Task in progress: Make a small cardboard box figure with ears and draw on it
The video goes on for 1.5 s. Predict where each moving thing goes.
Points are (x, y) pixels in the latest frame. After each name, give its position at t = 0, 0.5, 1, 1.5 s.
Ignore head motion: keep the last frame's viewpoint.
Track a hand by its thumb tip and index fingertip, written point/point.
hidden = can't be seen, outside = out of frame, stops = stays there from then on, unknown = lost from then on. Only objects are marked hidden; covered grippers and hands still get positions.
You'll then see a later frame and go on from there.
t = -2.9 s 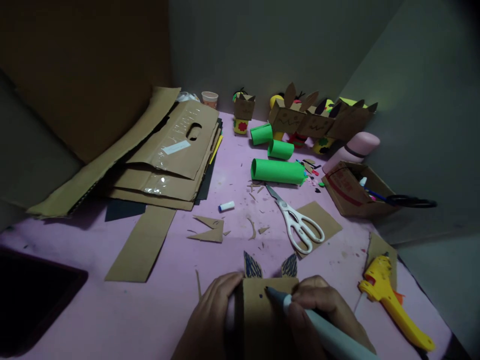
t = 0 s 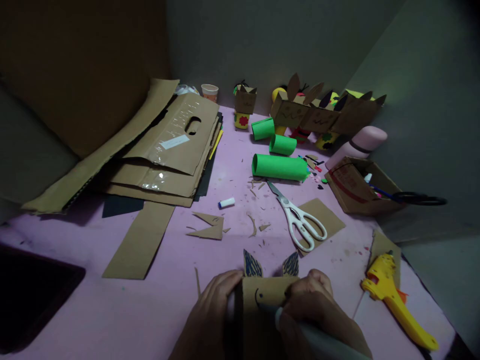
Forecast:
right hand: (286, 308)/(287, 330) (297, 306)/(296, 326) (293, 300)/(293, 320) (285, 303)/(283, 318)

